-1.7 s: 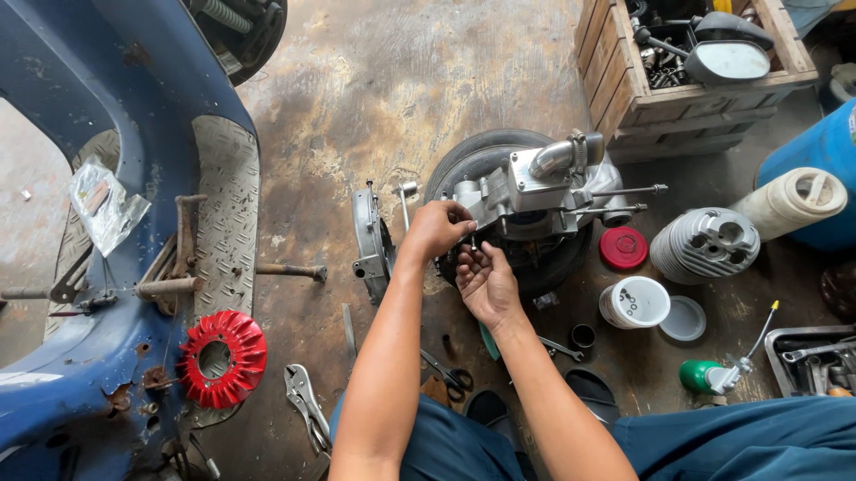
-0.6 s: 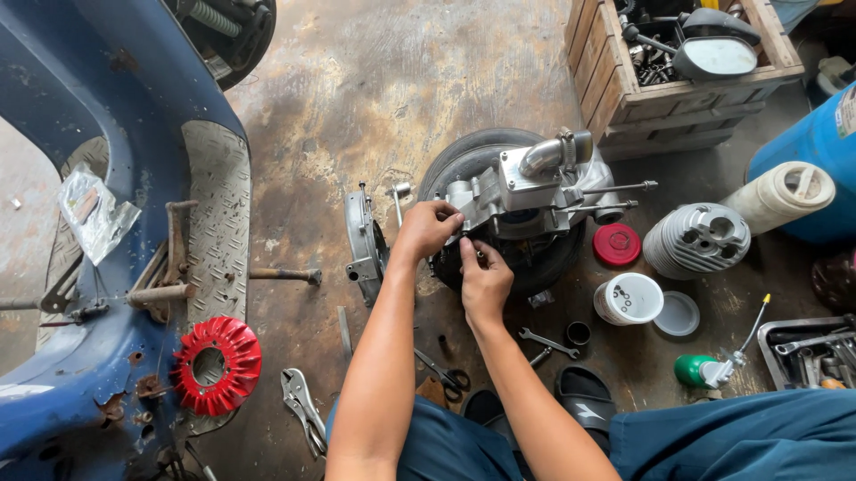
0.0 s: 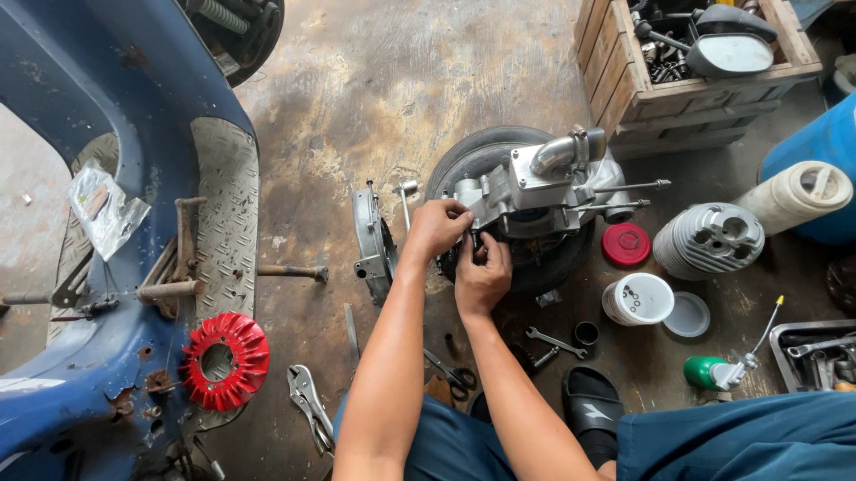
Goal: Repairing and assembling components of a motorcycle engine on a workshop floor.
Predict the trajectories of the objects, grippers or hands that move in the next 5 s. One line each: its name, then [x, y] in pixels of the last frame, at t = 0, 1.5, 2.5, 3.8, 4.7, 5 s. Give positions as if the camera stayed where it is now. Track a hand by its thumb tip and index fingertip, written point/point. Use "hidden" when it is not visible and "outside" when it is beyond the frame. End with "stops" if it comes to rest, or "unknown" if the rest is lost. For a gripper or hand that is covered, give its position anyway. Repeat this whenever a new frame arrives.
steel threaded bolt: [471, 232] [469, 227] [469, 222] [501, 222] [583, 310] [584, 312]
left hand: [469, 218]/[470, 216] [466, 216]/[468, 207] [473, 205]/[469, 201] [488, 214]/[489, 197] [555, 317]/[554, 304] [560, 320]/[555, 310]
right hand: [466, 238]/[480, 235] [466, 237]/[474, 234] [466, 231]/[475, 233] [553, 272]/[550, 264] [619, 326]/[621, 312] [614, 328]/[614, 312]

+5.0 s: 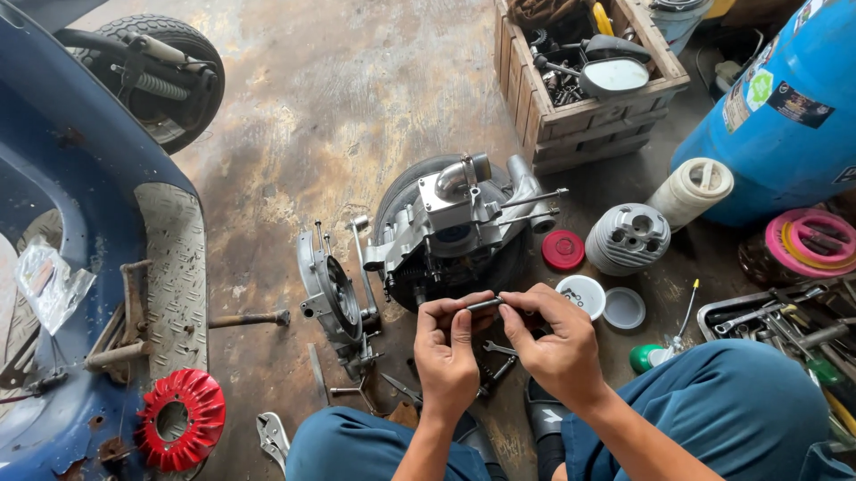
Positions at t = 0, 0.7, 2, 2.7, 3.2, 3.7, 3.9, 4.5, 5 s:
steel threaded bolt: [483, 305] [483, 306] [490, 310] [490, 316] [492, 315] stops
left hand: [467, 315]/[464, 306] [468, 317]/[462, 309] [471, 316]/[469, 308] [475, 318]/[473, 308] [473, 318]/[471, 310] [478, 318]/[476, 310] stops
right hand: [505, 314]/[502, 300] [503, 317]/[504, 308] [510, 325]/[511, 305] [516, 316]/[516, 326] [514, 326]/[510, 319] [520, 318]/[522, 334] [519, 322]/[515, 322] [523, 316]/[530, 337] [521, 313]/[526, 331]

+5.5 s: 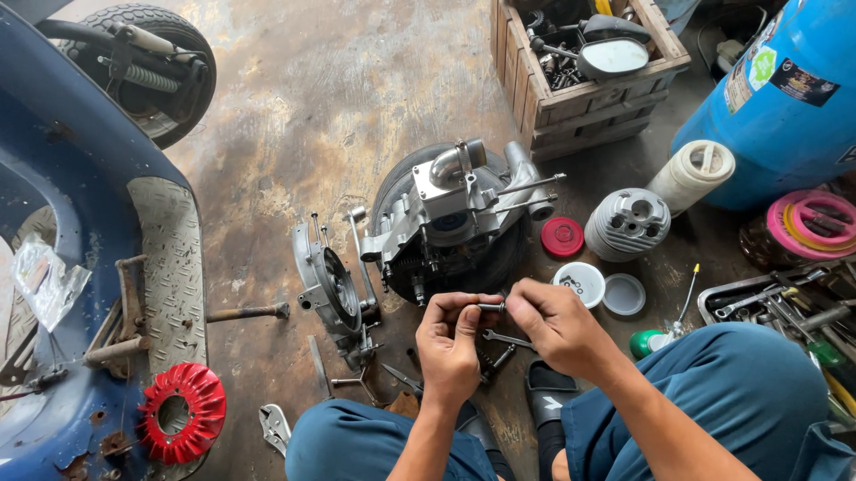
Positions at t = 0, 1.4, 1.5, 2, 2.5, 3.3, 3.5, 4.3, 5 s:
right hand: [514, 304]/[521, 322] [509, 308]/[510, 317] [510, 309]/[506, 317] [504, 317]/[507, 314] [504, 306]/[504, 318] [503, 307]/[501, 308] [501, 317]/[500, 304] [503, 310]/[514, 331] [507, 306]/[515, 328]

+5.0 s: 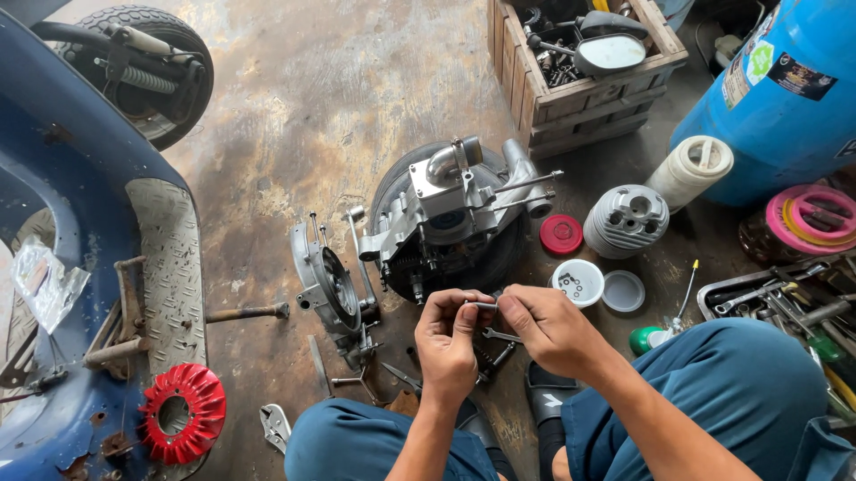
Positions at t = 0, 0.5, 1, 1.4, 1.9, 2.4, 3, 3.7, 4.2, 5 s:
right hand: [506, 305]/[515, 326] [504, 304]/[514, 328] [502, 305]/[514, 329] [496, 311]/[503, 322] [500, 305]/[514, 329] [499, 305]/[513, 329] [495, 312]/[500, 322] [493, 318]/[499, 314] [497, 314]/[496, 315] [499, 304]/[500, 318]

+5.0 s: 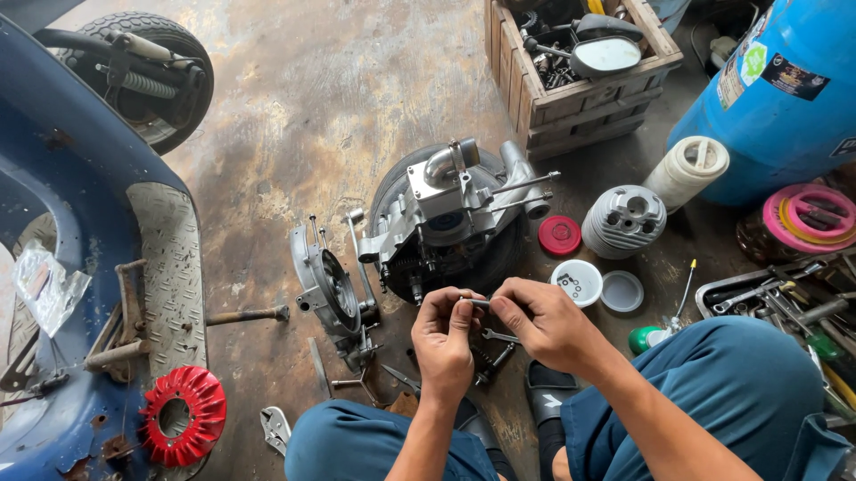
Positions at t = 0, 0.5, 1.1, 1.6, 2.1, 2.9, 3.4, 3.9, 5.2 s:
right hand: [498, 304]/[499, 319] [500, 303]/[514, 327] [498, 306]/[503, 324] [497, 304]/[501, 322] [495, 320]/[495, 319] [496, 322]/[492, 304] [491, 315]/[492, 314] [496, 314]/[486, 308] [491, 307]/[494, 318]

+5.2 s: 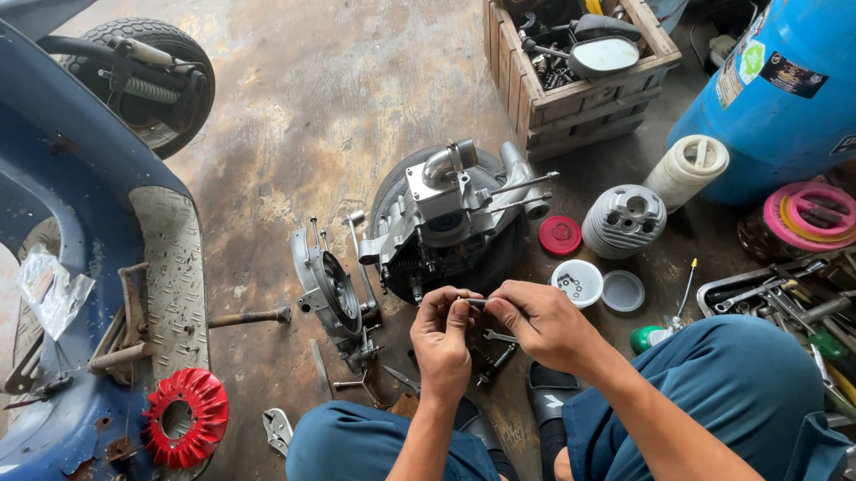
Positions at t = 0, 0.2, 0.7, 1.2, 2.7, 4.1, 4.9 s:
steel threaded bolt: [476, 301] [476, 302] [478, 302] [480, 298] [348, 251] [380, 267] [381, 269]
left hand: [464, 305]/[465, 297] [464, 304]/[466, 298] [466, 305]/[466, 296] [467, 299]/[469, 292] [330, 234]/[341, 228] [367, 261]/[378, 253] [372, 257]/[380, 253]
right hand: [492, 305]/[495, 316] [492, 306]/[495, 317] [492, 311]/[494, 317] [496, 305]/[497, 316] [477, 270]/[473, 271] [388, 272]/[381, 278] [389, 271]/[384, 278]

